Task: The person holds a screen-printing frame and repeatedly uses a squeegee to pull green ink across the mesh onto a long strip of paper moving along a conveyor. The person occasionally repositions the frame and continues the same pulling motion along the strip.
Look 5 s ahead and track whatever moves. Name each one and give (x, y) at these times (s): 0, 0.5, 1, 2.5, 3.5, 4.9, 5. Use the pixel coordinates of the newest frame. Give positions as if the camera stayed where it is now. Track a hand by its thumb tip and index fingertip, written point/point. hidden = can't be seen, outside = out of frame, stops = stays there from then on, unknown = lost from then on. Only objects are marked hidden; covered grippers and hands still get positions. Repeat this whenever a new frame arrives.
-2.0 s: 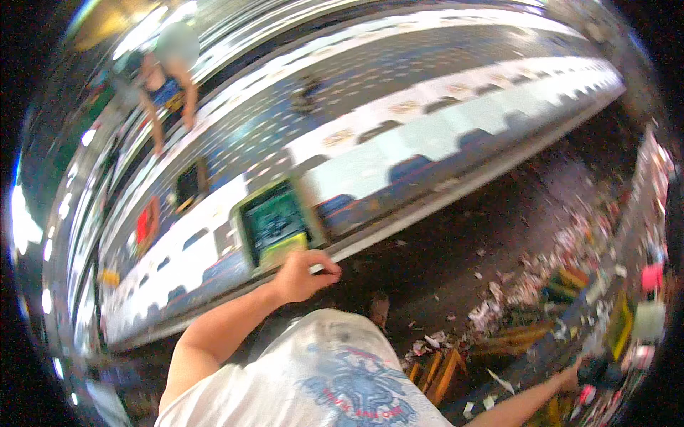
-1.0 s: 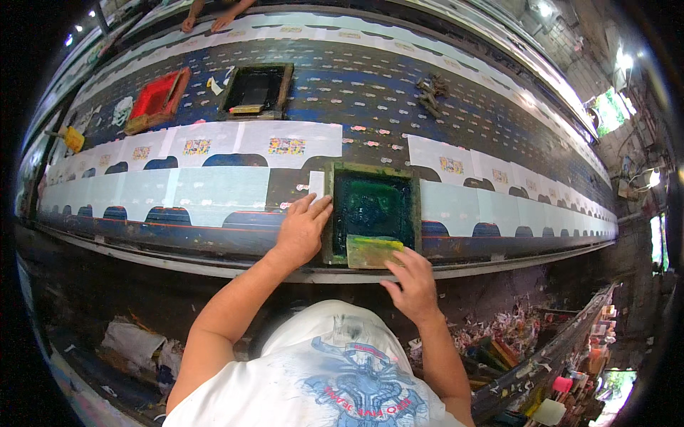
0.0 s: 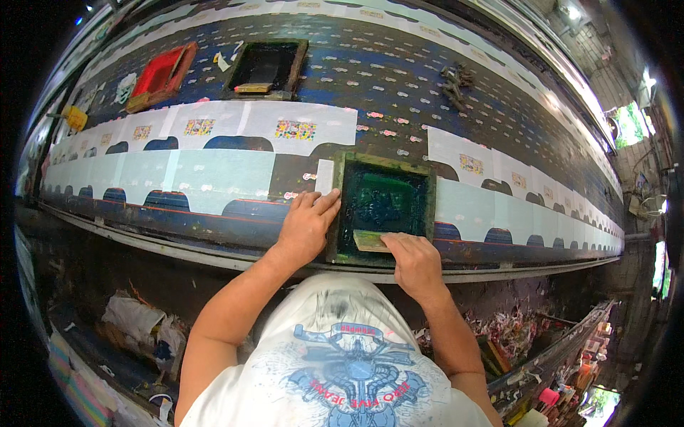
wooden screen-printing frame with green ink: (382, 210) (384, 210) (383, 211) (383, 212) (389, 210) (144, 312) (136, 305)
ink-stained wooden squeegee: (381, 242) (385, 228) (380, 234) (377, 254) (382, 258) (183, 333) (174, 325)
left hand: (321, 225)/(337, 201) (319, 225)/(338, 201) (320, 225)/(337, 200) (338, 222)/(337, 200) (338, 230)/(342, 210) (161, 344)/(148, 340) (153, 338)/(142, 334)
right hand: (398, 253)/(388, 238) (404, 237)/(389, 223) (397, 245)/(383, 231) (381, 275)/(377, 254) (420, 254)/(432, 229) (164, 282)/(168, 274) (153, 275)/(159, 264)

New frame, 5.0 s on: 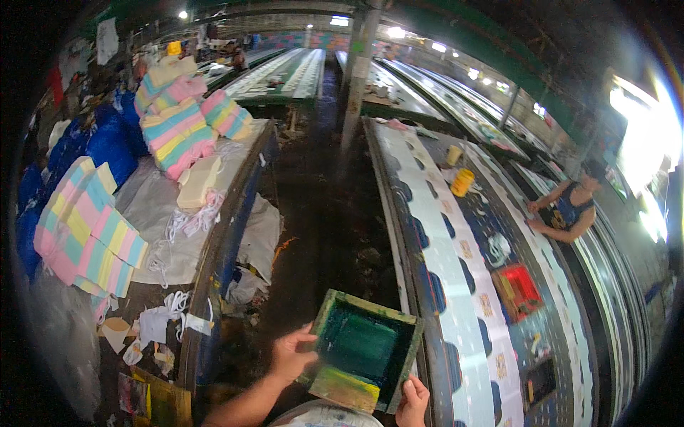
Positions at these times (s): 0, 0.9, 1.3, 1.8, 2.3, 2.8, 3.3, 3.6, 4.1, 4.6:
wooden screen-printing frame with green ink: (361, 350) (310, 195) (328, 148) (328, 116) (291, 105) (285, 101) (298, 96) (304, 100) (302, 107) (303, 110)
ink-stained wooden squeegee: (345, 390) (313, 218) (328, 164) (334, 126) (304, 111) (295, 104) (309, 99) (317, 101) (315, 107) (316, 110)
left hand: (316, 356)/(316, 340) (286, 211)/(277, 204) (305, 158)/(303, 151) (309, 117)/(311, 119) (280, 118)/(281, 119) (274, 106)/(272, 107) (296, 101)/(287, 101) (306, 104)/(296, 103) (305, 114)/(296, 114) (305, 118)/(296, 118)
right hand: (406, 379)/(403, 371) (342, 194)/(342, 197) (354, 150)/(354, 154) (350, 116)/(347, 119) (307, 95)/(304, 99) (299, 96)/(297, 99) (308, 92)/(305, 95) (313, 95)/(310, 99) (317, 100)/(308, 102) (319, 103)/(309, 105)

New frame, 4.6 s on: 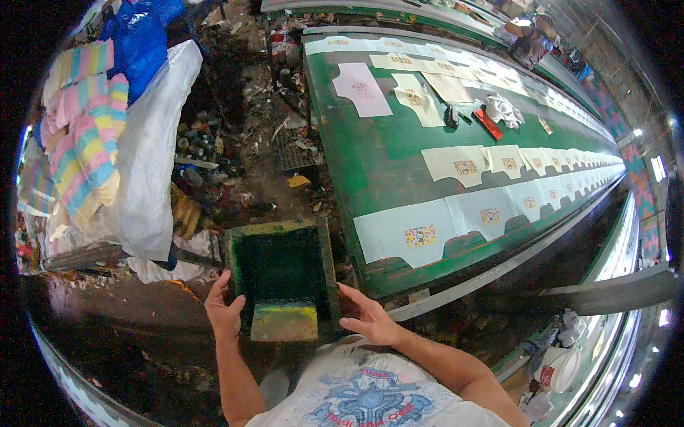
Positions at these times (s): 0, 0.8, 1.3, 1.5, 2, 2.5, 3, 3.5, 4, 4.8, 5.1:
wooden screen-printing frame with green ink: (282, 279) (363, 256) (420, 248) (419, 249) (421, 249) (420, 248) (419, 247) (421, 246) (425, 246) (426, 246) (470, 230)
ink-stained wooden squeegee: (284, 322) (375, 303) (432, 284) (432, 283) (436, 283) (436, 283) (436, 281) (427, 256) (423, 239) (434, 283) (479, 263)
left hand: (242, 298)/(227, 273) (318, 287)/(312, 269) (387, 269)/(391, 258) (387, 271)/(390, 259) (390, 270)/(393, 256) (391, 271)/(392, 256) (385, 269)/(381, 249) (383, 262)/(380, 250) (389, 264)/(384, 249) (383, 271)/(383, 255) (438, 253)/(443, 243)
right hand: (340, 322)/(338, 285) (413, 289)/(415, 261) (461, 266)/(463, 246) (462, 269)/(466, 249) (493, 298)/(493, 289) (456, 331)/(459, 327) (444, 298)/(436, 283) (449, 252)/(430, 247) (445, 243)/(425, 234) (464, 282)/(465, 264) (502, 264)/(503, 251)

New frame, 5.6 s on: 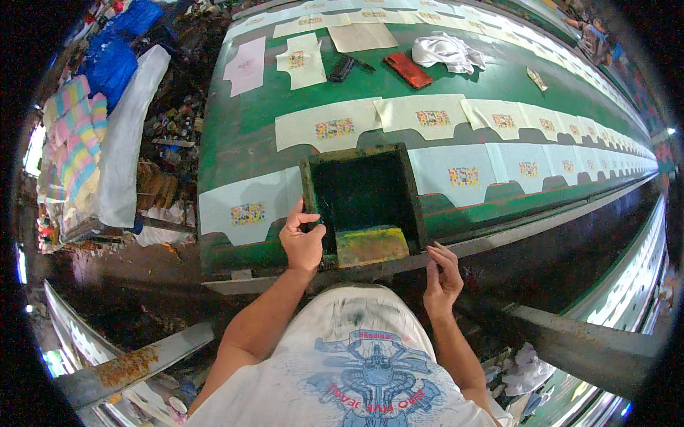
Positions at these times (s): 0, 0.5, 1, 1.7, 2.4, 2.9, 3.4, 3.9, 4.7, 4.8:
wooden screen-printing frame with green ink: (361, 205) (366, 204) (358, 203) (366, 203) (369, 206) (366, 204) (456, 189) (454, 190) (459, 193) (461, 192)
ink-stained wooden squeegee: (372, 246) (376, 247) (367, 246) (359, 173) (375, 248) (378, 246) (467, 228) (464, 230) (470, 230) (479, 225)
left hand: (320, 226)/(317, 219) (325, 227)/(322, 221) (315, 225)/(312, 221) (318, 216)/(315, 202) (323, 220)/(318, 202) (323, 227)/(320, 205) (418, 212)/(418, 197) (422, 214)/(418, 200) (426, 213)/(420, 196) (426, 212)/(419, 193)
right hand: (429, 261)/(429, 250) (431, 299)/(433, 296) (383, 261)/(368, 246) (382, 175)/(366, 167) (400, 260)/(372, 244) (419, 242)/(422, 223) (507, 211)/(503, 204) (550, 208)/(546, 202) (499, 249)/(501, 232) (491, 243)/(486, 225)

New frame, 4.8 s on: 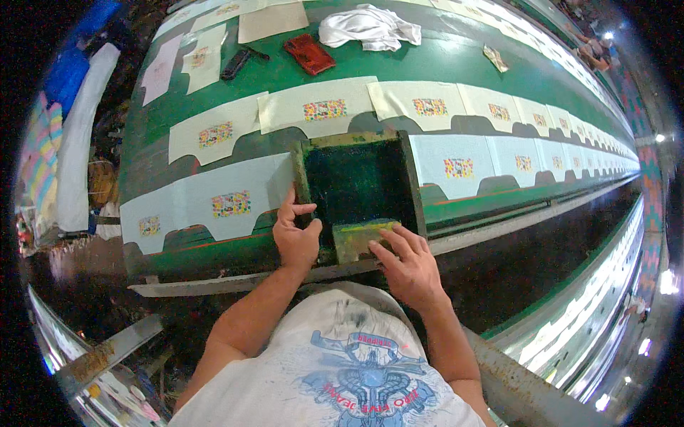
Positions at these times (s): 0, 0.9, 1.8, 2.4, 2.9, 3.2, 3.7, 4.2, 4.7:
wooden screen-printing frame with green ink: (359, 196) (356, 198) (358, 191) (453, 180) (456, 181) (458, 182) (451, 184) (445, 183) (453, 179)
ink-stained wooden squeegee: (368, 241) (350, 166) (369, 234) (464, 219) (469, 220) (469, 222) (470, 217) (457, 153) (468, 208)
left hand: (314, 220)/(306, 198) (303, 211)/(291, 192) (311, 224)/(303, 198) (418, 208)/(420, 196) (420, 208)/(420, 197) (423, 206)/(424, 196) (419, 207)/(417, 195) (406, 199)/(402, 180) (415, 200)/(410, 182)
right hand: (385, 263)/(374, 243) (376, 169)/(353, 158) (392, 248)/(379, 230) (487, 228)/(485, 216) (491, 229)/(492, 218) (492, 231)/(492, 222) (486, 229)/(476, 214) (476, 158)/(462, 146) (483, 219)/(469, 204)

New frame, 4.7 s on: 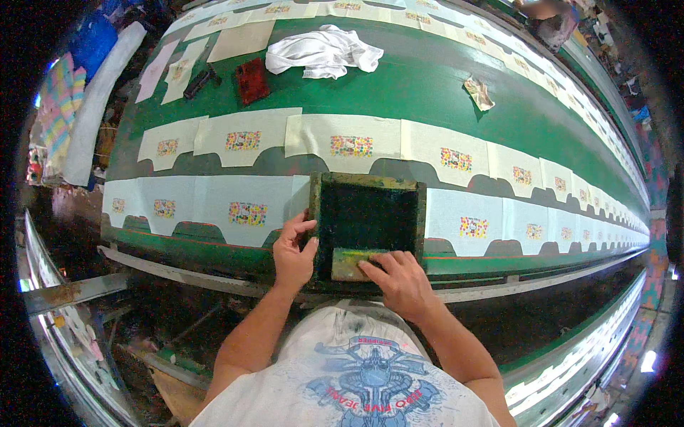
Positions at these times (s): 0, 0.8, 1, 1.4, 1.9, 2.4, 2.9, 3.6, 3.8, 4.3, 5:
wooden screen-printing frame with green ink: (367, 228) (419, 228) (456, 233) (465, 235) (470, 236) (456, 231) (455, 231) (465, 234) (467, 236) (468, 235) (507, 238)
ink-stained wooden squeegee: (362, 266) (421, 270) (457, 272) (471, 270) (476, 268) (478, 266) (467, 266) (476, 208) (474, 216) (470, 270) (504, 272)
left hand: (315, 242)/(313, 222) (370, 250)/(373, 232) (412, 251)/(415, 235) (419, 248)/(418, 234) (422, 248)/(423, 239) (420, 245)/(421, 236) (419, 240)/(416, 226) (425, 237)/(422, 220) (426, 238)/(425, 222) (430, 245)/(431, 226) (472, 250)/(477, 237)
right hand: (381, 282)/(362, 262) (436, 288)/(440, 275) (474, 289)/(475, 276) (489, 284)/(490, 274) (494, 275)/(497, 270) (496, 276)/(496, 268) (481, 273)/(475, 264) (492, 216)/(480, 204) (491, 226)/(479, 212) (482, 284)/(474, 267) (525, 281)/(529, 269)

